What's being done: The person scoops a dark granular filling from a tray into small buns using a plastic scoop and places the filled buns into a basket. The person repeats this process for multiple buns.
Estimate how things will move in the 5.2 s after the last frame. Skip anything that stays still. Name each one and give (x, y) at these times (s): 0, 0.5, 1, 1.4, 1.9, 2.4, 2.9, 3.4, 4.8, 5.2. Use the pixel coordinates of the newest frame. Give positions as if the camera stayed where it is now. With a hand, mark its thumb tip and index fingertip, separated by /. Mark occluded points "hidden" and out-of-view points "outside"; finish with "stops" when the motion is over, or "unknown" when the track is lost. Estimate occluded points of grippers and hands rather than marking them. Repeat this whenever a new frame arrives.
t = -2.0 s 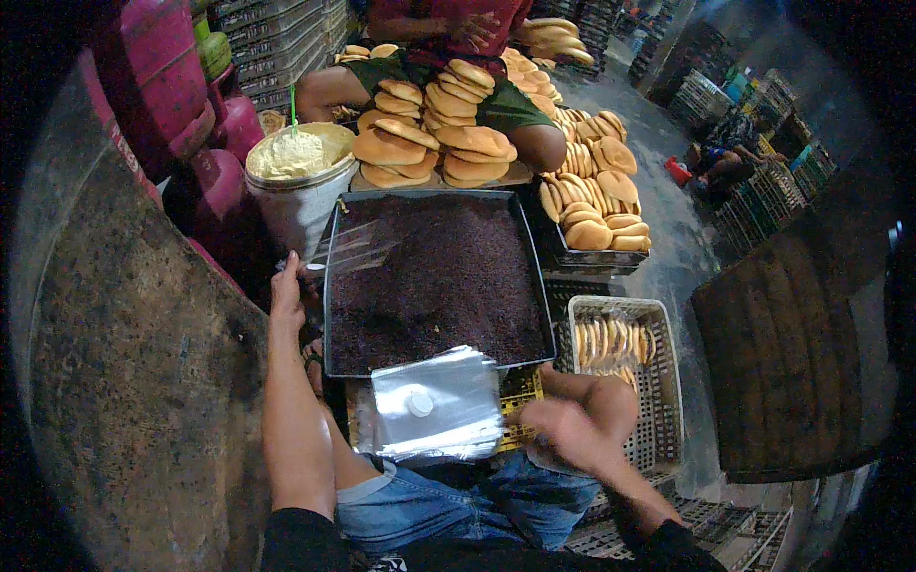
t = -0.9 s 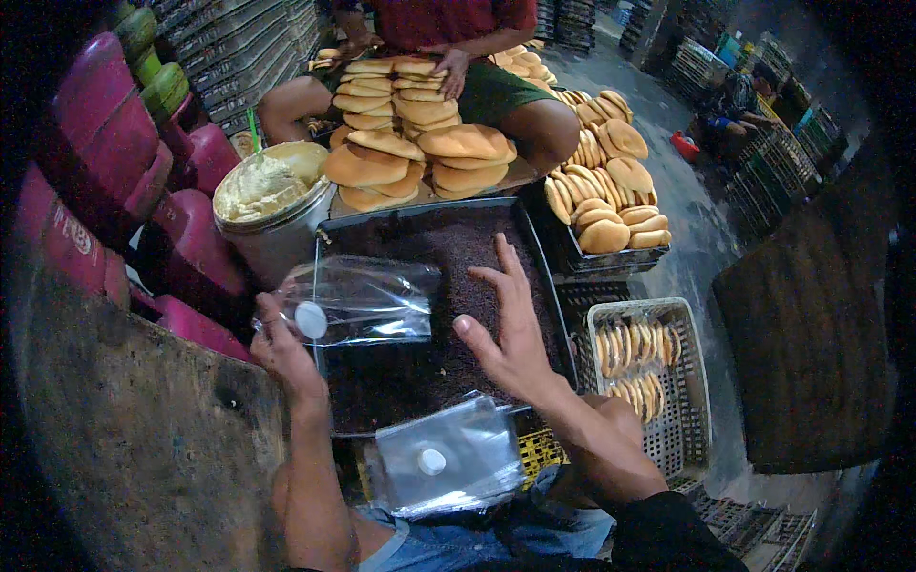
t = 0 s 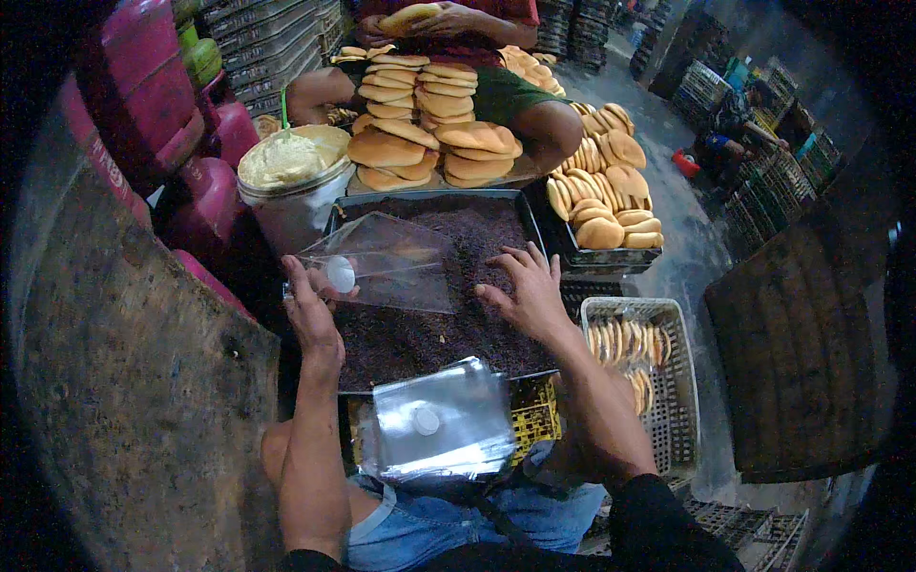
clear plastic bag: (384, 267) (448, 289) (444, 286) (409, 309) (416, 329) (438, 331) (323, 256) (300, 249) (336, 286) (363, 261)
golden bread bun: (411, 17) (411, 17) (411, 17) (411, 17) (411, 17) (411, 17) (411, 17) (411, 17) (456, 265) (503, 265)
left hand: (285, 256)/(318, 287) (358, 239)/(379, 279) (362, 233)/(376, 272) (324, 256)/(344, 289) (341, 258)/(349, 311) (370, 261)/(373, 311) (316, 269)/(330, 301) (305, 268)/(315, 301) (235, 279)/(278, 276) (276, 263)/(308, 261)
right hand: (479, 292)/(497, 259) (499, 325)/(513, 296) (507, 325)/(521, 299) (485, 323)/(501, 291) (479, 345)/(465, 312) (488, 341)/(491, 307) (480, 347)/(481, 312) (484, 349)/(487, 315) (499, 272)/(505, 272) (547, 248)/(546, 238)

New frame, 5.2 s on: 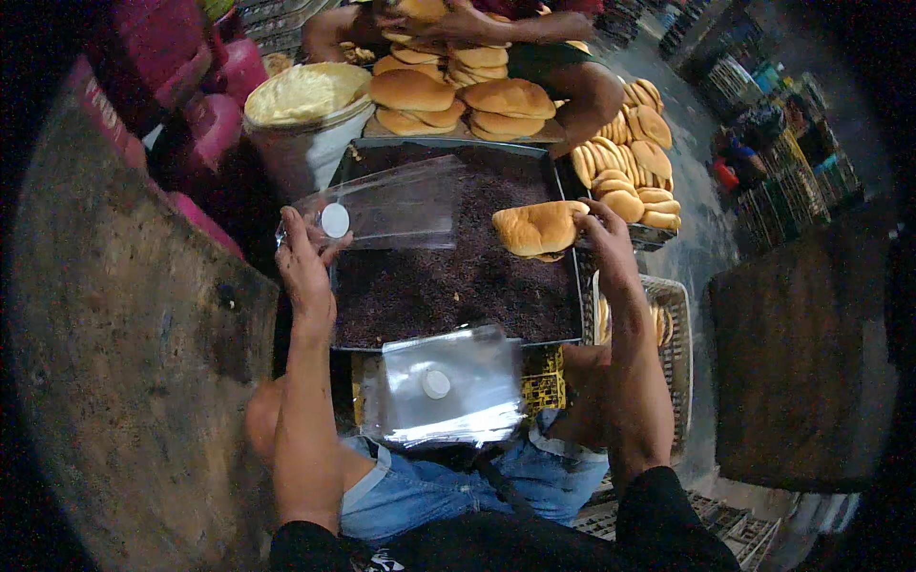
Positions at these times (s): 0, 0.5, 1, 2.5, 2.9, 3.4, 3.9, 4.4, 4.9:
clear plastic bag: (386, 207) (500, 231) (431, 225) hidden hidden hidden hidden hidden hidden
golden bread bun: (540, 229) (545, 244) (392, 206) hidden hidden hidden hidden hidden hidden
clear plastic bag: hidden hidden hidden (464, 376) (454, 354) (510, 282) (389, 242) (407, 261) (475, 265)
golden bread bun: hidden hidden (477, 197) (477, 197) (477, 197) (477, 197) (477, 197) (503, 242) (522, 281)
left hand: (289, 205)/(323, 204) (410, 214)/(425, 198) (405, 245)/(430, 213) (460, 403)/(432, 422) (460, 373)/(433, 387) (423, 270)/(439, 275) (305, 244)/(331, 249) (305, 250)/(332, 249) (369, 258)/(395, 238)
right hand: (581, 217)/(579, 205) (596, 249)/(584, 225) (499, 279)/(545, 229) (565, 398)/(573, 388) (568, 324)/(567, 296) (538, 338)/(533, 332) (439, 221)/(503, 205) (512, 259)/(529, 250) (573, 283)/(566, 251)

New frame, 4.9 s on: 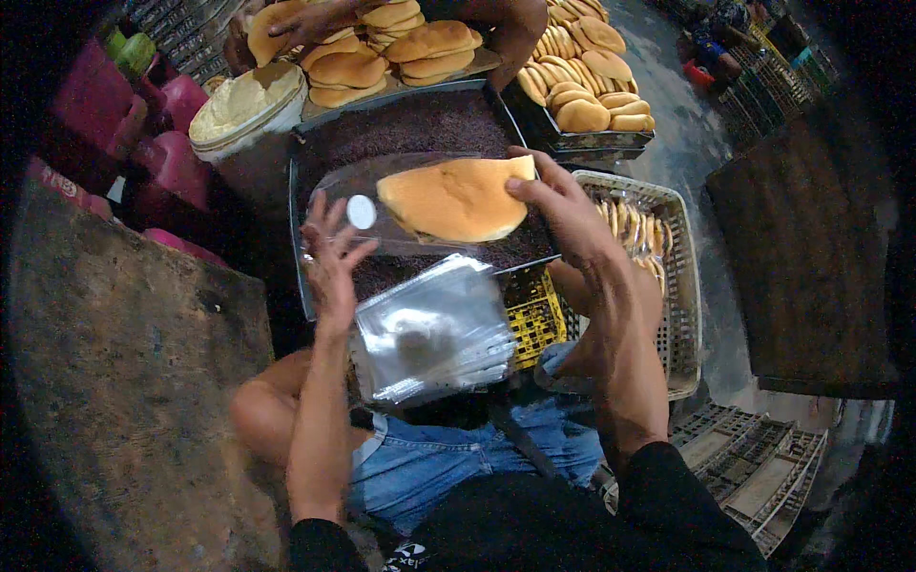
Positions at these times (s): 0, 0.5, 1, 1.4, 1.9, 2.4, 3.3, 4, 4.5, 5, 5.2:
clear plastic bag: (415, 200) (492, 155) (625, 304) (685, 272) hidden hidden hidden hidden hidden hidden hidden
golden bread bun: (455, 199) (503, 154) (630, 302) (686, 269) hidden hidden hidden hidden hidden hidden hidden
clear plastic bag: hidden hidden (422, 331) (421, 334) (436, 215) (305, 213) (370, 215) (390, 199) (608, 325) hidden hidden
golden bread bun: hidden hidden (406, 134) (406, 134) (406, 134) (406, 134) (516, 210) (392, 194) (609, 325) hidden hidden
clear plastic bag: hidden hidden hidden hidden hidden hidden hidden hidden (437, 321) (425, 254) (434, 212)
left hand: (303, 221)/(334, 200) (445, 170)/(454, 167) (462, 321)/(424, 344) (453, 340)/(430, 359) (407, 239)/(439, 256) (254, 257)/(279, 249) (278, 224)/(298, 218) (370, 219)/(390, 214) (466, 324)/(431, 339) (465, 286)/(446, 303) (394, 242)/(427, 257)
right hand: (510, 185)/(504, 160) (511, 208)/(528, 155) (624, 313)/(637, 310) (683, 269)/(698, 269) (520, 249)/(520, 236) (381, 171)/(433, 145) (570, 179)/(561, 160) (450, 233)/(460, 157) (602, 335)/(621, 319) (476, 256)/(479, 235) (495, 236)/(495, 235)

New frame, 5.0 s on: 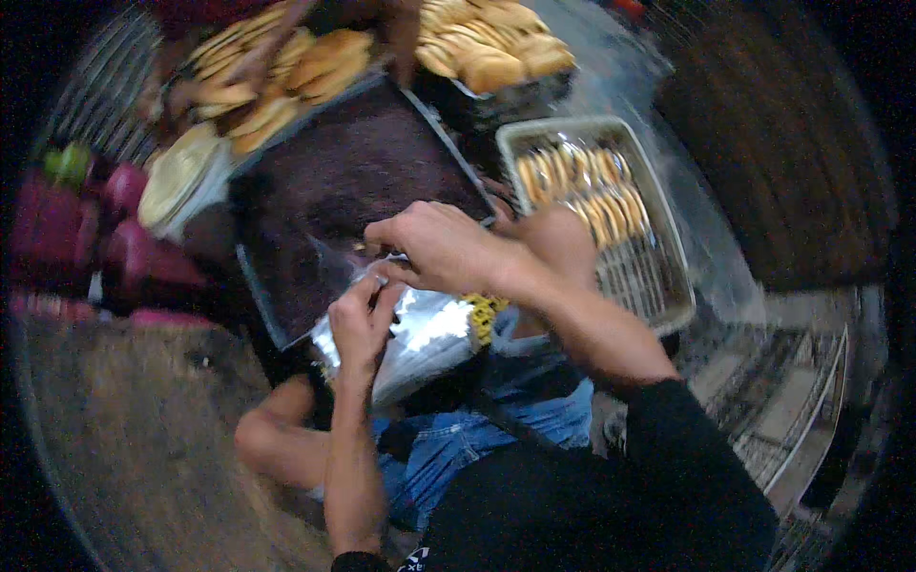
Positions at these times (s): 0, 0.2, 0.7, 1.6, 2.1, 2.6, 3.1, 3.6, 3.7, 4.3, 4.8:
clear plastic bag: (343, 265) (329, 230) (202, 271) (285, 264) (316, 235) (305, 254) (423, 150) (593, 272) (581, 281) hidden hidden
golden bread bun: (222, 97) (222, 97) (222, 97) (353, 198) (353, 222) (311, 249) (427, 145) (598, 267) (586, 276) hidden hidden
clear plastic bag: hidden hidden hidden hidden hidden hidden hidden (389, 322) (390, 319) (353, 240) (264, 255)
left hand: (393, 281)/(387, 301) (316, 263)/(354, 265) (211, 306)/(233, 285) (226, 315)/(249, 292) (238, 282)/(258, 255) (306, 262)/(311, 242) (408, 177)/(399, 175) (406, 323)/(384, 343) (405, 318)/(386, 338) (305, 270)/(337, 266) (215, 302)/(226, 288)
right hand: (382, 252)/(384, 231) (396, 227)/(399, 225) (366, 205)/(396, 162) (393, 194)/(405, 165) (405, 190)/(403, 153) (357, 240)/(374, 170) (466, 175)/(453, 114) (580, 276)/(607, 254) (572, 259)/(594, 243) (418, 241)/(420, 243) (373, 224)/(391, 251)

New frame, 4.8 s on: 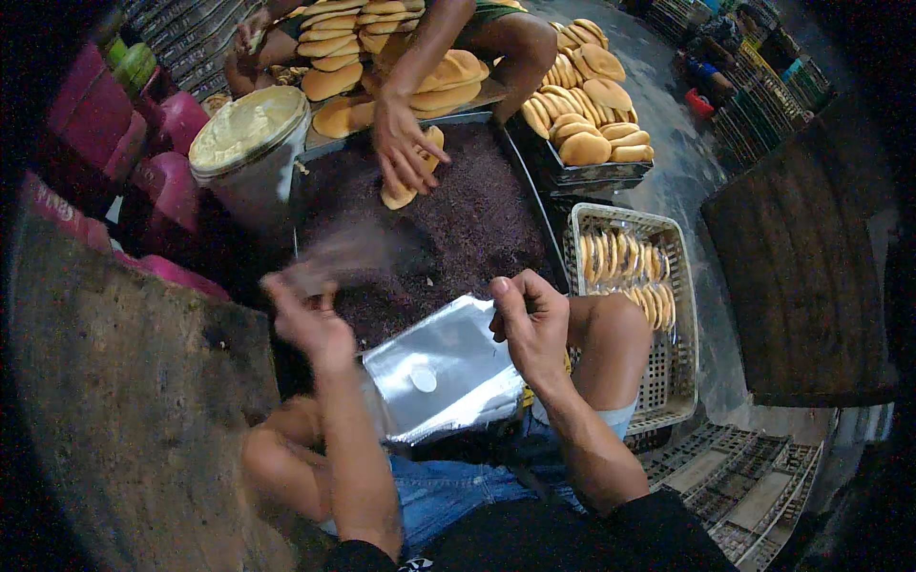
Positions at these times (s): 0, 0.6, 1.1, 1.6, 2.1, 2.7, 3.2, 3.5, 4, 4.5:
clear plastic bag: (343, 255) (334, 267) (371, 262) (427, 250) (412, 252) (651, 310) hidden hidden hidden hidden
golden bread bun: (412, 169) (426, 154) (458, 230) (506, 270) (417, 262) (661, 310) hidden hidden hidden hidden
clear plastic bag: hidden hidden hidden hidden hidden (461, 357) (464, 324) (457, 256) (279, 256) (343, 261)
golden bread bun: hidden hidden hidden hidden hidden (471, 65) (471, 65) (471, 65) (471, 65) (429, 177)
left hand: (272, 285)/(286, 272) (274, 297)/(297, 279) (269, 292)/(306, 288) (310, 270)/(351, 243) (401, 284)/(402, 258) (490, 355)/(455, 366) (489, 340)/(467, 356) (392, 284)/(441, 296) (259, 285)/(282, 273) (282, 289)/(303, 271)
right hand: (498, 276)/(501, 306) (410, 181)/(458, 178) (490, 235)/(497, 222) (557, 252)/(541, 227) (499, 294)/(509, 260) (641, 326)/(657, 313) (536, 320)/(540, 280) (523, 294)/(520, 294) (457, 234)/(495, 200) (452, 202)/(469, 195)

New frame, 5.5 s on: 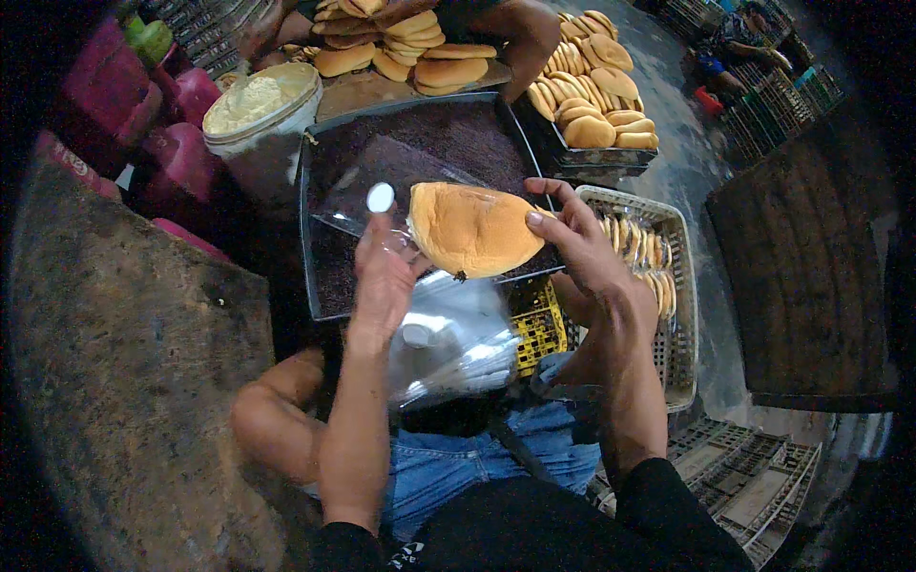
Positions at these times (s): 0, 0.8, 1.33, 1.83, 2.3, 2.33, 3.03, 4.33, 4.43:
clear plastic bag: (394, 197) (400, 219) (523, 189) (655, 335) hidden hidden hidden hidden hidden
golden bread bun: (475, 229) (411, 230) (535, 188) (667, 328) hidden hidden hidden hidden hidden
clear plastic bag: hidden hidden hidden (432, 332) (448, 242) (445, 213) (333, 221) (395, 225) (431, 216)
golden bread bun: hidden hidden hidden hidden (431, 132) (431, 132) (431, 132) (525, 234) (502, 228)
left hand: (382, 215)/(399, 199) (403, 248)/(398, 225) (508, 204)/(496, 212) (467, 343)/(432, 352) (482, 286)/(459, 297) (485, 276)/(461, 291) (258, 249)/(278, 254) (297, 236)/(327, 198) (317, 229)/(352, 195)
right hand: (538, 218)/(536, 191) (486, 217)/(492, 197) (552, 216)/(538, 174) (654, 349)/(667, 339) (506, 273)/(509, 250) (497, 263)/(500, 245) (402, 161)/(453, 138) (586, 224)/(558, 194) (562, 220)/(539, 194)

